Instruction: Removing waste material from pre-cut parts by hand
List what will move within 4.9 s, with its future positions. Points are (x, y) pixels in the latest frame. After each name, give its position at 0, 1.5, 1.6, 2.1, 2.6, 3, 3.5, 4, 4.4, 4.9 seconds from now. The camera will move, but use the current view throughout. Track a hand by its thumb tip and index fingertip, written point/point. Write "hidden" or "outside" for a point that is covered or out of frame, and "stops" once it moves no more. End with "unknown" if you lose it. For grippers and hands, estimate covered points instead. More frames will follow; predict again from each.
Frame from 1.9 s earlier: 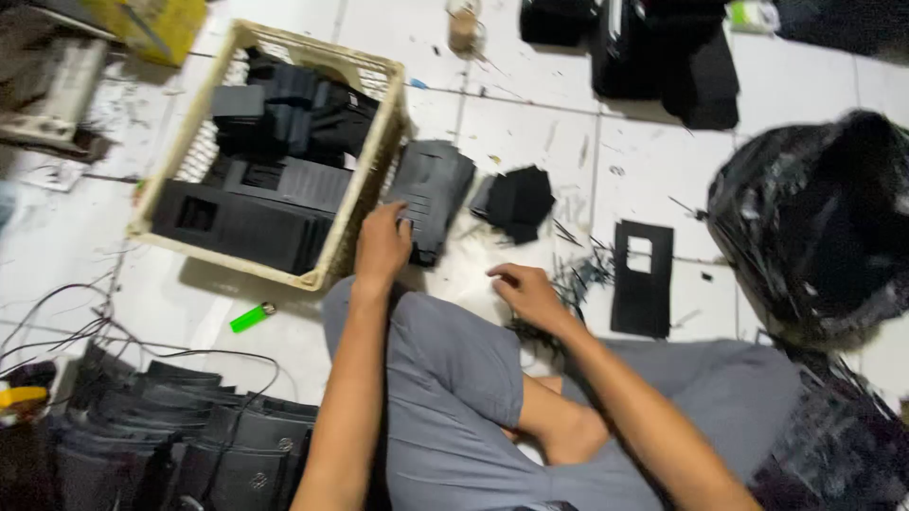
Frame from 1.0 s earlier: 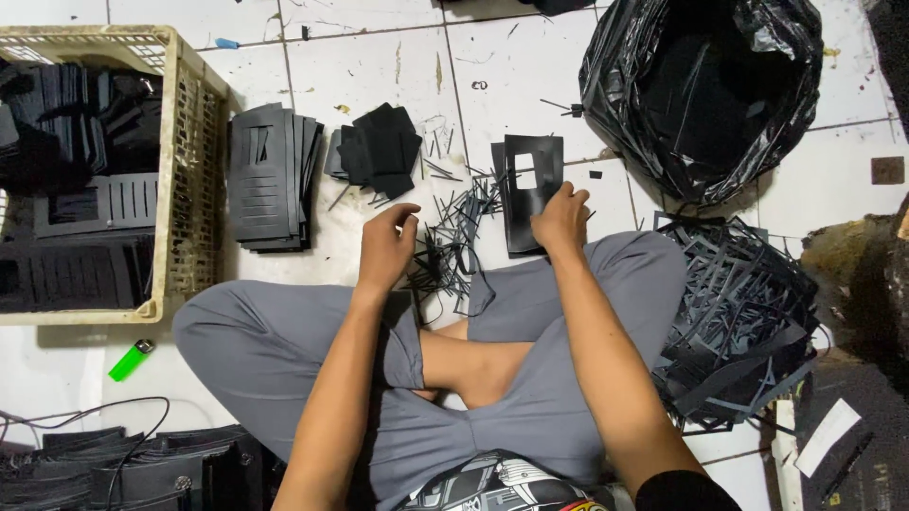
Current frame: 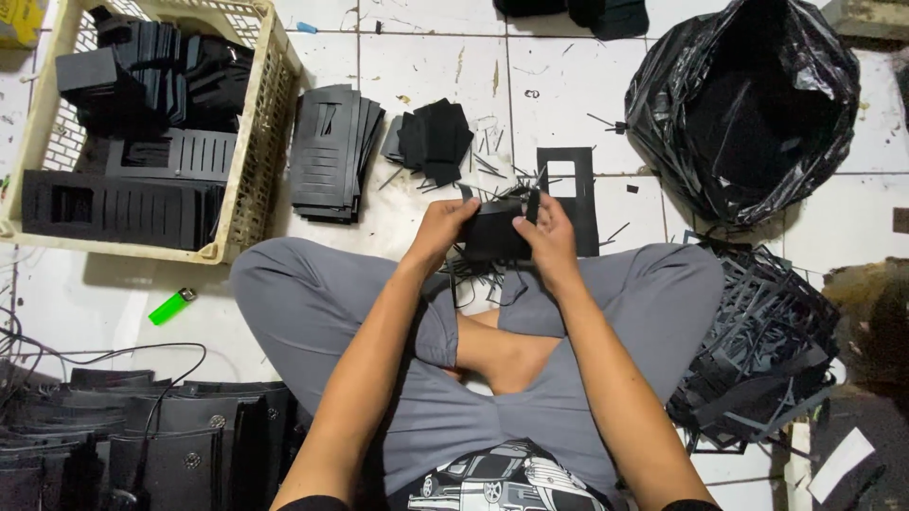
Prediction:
black slotted panel with window cutout: (497, 227) (506, 229) (505, 230) (488, 213) (478, 211) (482, 211) (481, 199) (496, 224) (490, 228) (496, 217)
left hand: (474, 202)/(481, 210) (462, 199)/(473, 213) (459, 197)/(472, 209) (468, 203)/(468, 197) (469, 232)/(468, 198) (472, 228)/(472, 195) (448, 201)/(450, 193) (487, 220)/(481, 221) stops
right hand: (513, 221)/(531, 194) (555, 205)/(543, 212) (540, 212)/(531, 207) (489, 218)/(488, 205) (485, 226)/(486, 215) (487, 226)/(491, 221) (518, 205)/(502, 221) (482, 230)/(490, 229) (491, 233)/(494, 235) (492, 221)/(497, 225)

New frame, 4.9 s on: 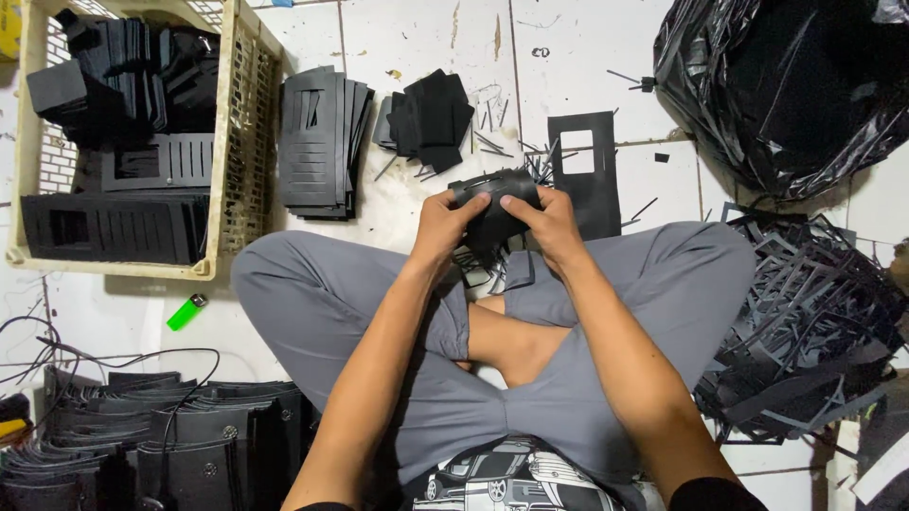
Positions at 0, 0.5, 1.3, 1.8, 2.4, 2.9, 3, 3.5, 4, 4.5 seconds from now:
black slotted panel with window cutout: (496, 203) (493, 204) (493, 202) (487, 197) (488, 201) (485, 195) (486, 195) (486, 192) (487, 189) (481, 185)
left hand: (489, 199)/(483, 201) (490, 195)/(487, 200) (495, 195)/(486, 200) (477, 181)/(475, 190) (482, 189)/(478, 196) (492, 192)/(480, 199) (496, 196)/(485, 201) (487, 194)/(481, 197) (495, 191)/(483, 195) (483, 186)/(479, 191)

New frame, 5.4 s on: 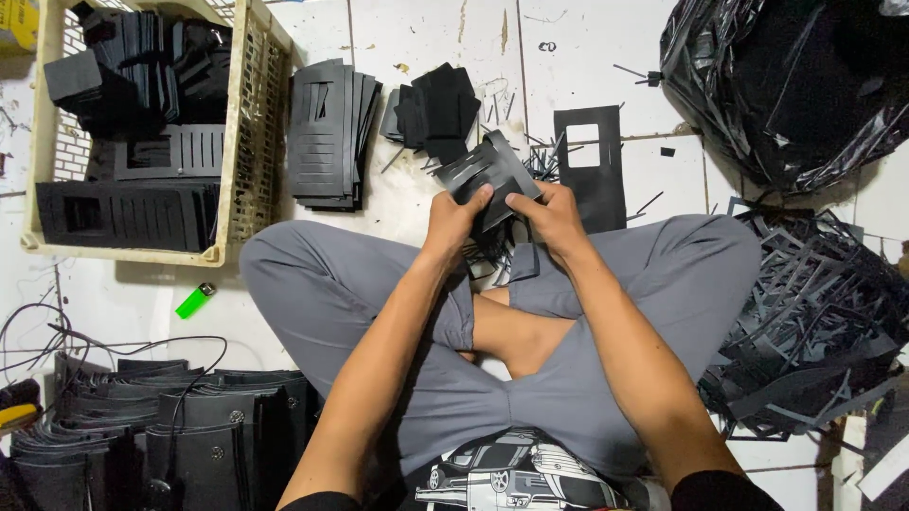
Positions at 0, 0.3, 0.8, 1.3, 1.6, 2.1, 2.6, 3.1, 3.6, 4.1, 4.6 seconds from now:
left hand: (493, 184)/(486, 192) (506, 193)/(489, 204) (484, 177)/(482, 187) (494, 176)/(484, 198) (482, 179)/(486, 196) (486, 190)/(480, 198) (480, 183)/(483, 200) (479, 184)/(479, 206) (475, 188)/(475, 209) (485, 181)/(488, 200) (486, 190)/(490, 210)
right hand: (506, 199)/(507, 200) (505, 198)/(509, 204) (508, 198)/(511, 202) (511, 195)/(512, 202) (511, 191)/(530, 170) (499, 200)/(500, 195) (522, 182)/(524, 179) (500, 202)/(505, 191) (501, 195)/(505, 193) (506, 191)/(510, 185) (497, 199)/(501, 197)

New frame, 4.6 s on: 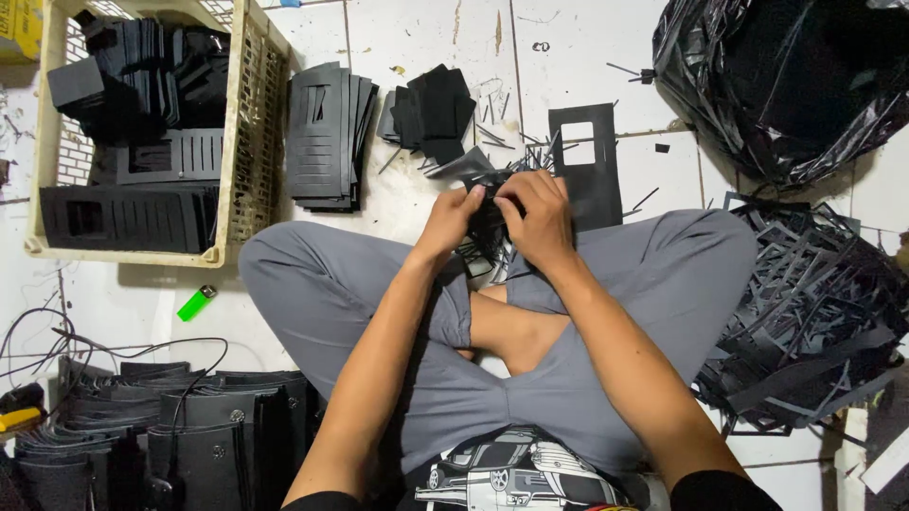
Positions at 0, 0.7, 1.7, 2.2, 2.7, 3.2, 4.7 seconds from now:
black slotted panel with window cutout: (483, 192) (498, 196) (491, 199) (503, 190) (501, 181) (504, 184) (503, 198)
left hand: (483, 188)/(488, 208) (484, 195)/(491, 200) (488, 193)/(497, 201) (476, 190)/(488, 186) (473, 186)/(486, 179) (507, 197)/(503, 173) (486, 180)/(492, 190)
right hand: (493, 197)/(497, 195) (536, 174)/(537, 174) (492, 191)/(494, 190) (579, 158)/(569, 162) (536, 184)/(528, 179) (506, 195)/(503, 194) (528, 183)/(522, 182)

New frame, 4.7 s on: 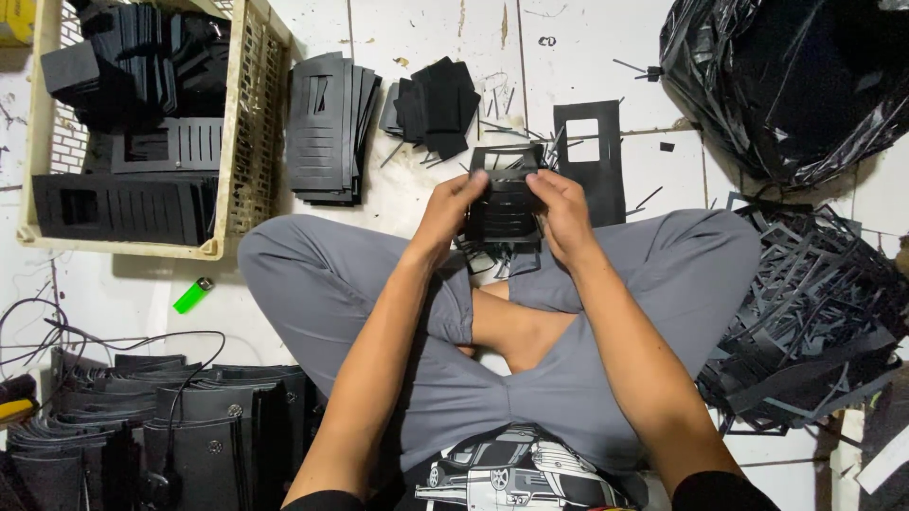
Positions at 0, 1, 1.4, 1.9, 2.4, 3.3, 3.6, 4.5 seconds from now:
black slotted panel with window cutout: (504, 194) (515, 189) (508, 187) (508, 181) (531, 168) (499, 236) (502, 238) (508, 216)
left hand: (487, 175)/(493, 186) (502, 191)/(498, 190) (489, 187)/(486, 187) (504, 196)/(496, 192) (464, 170)/(476, 166) (476, 179)/(482, 194) (472, 177)/(480, 191) (482, 173)/(488, 179)
right hand: (529, 179)/(523, 178) (516, 183)/(516, 160) (516, 183)/(516, 157) (511, 191)/(516, 157) (550, 182)/(544, 145) (494, 212)/(491, 216) (493, 213)/(493, 225) (522, 187)/(512, 178)

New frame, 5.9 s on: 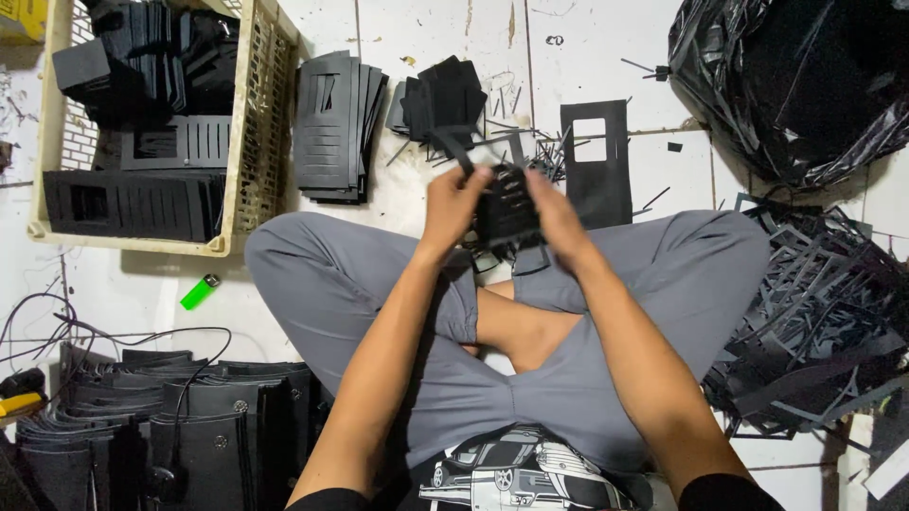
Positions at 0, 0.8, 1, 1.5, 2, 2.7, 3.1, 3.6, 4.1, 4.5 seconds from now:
black slotted panel with window cutout: (498, 192) (474, 171) (488, 204) (360, 120) (340, 126) stops
bunch of thin black scrap strips: (501, 257) (501, 257) (501, 257) (501, 257) (491, 191) (502, 221) (681, 233) (899, 333) stops
left hand: (490, 171)/(488, 186) (455, 167)/(461, 151) (454, 190)/(449, 179) (322, 114)/(310, 86) (409, 144)/(399, 122) (495, 211)/(487, 193) (676, 211)/(657, 169) (856, 312)/(899, 264) (732, 334)/(762, 293) (575, 286)/(570, 265)
right hand: (528, 172)/(514, 170) (527, 182)/(502, 177) (498, 215)/(501, 185) (386, 139)/(386, 95) (520, 171)/(540, 137) (495, 207)/(491, 193) (683, 200)/(678, 170) outside (836, 292)/outside (610, 185)/(644, 169)

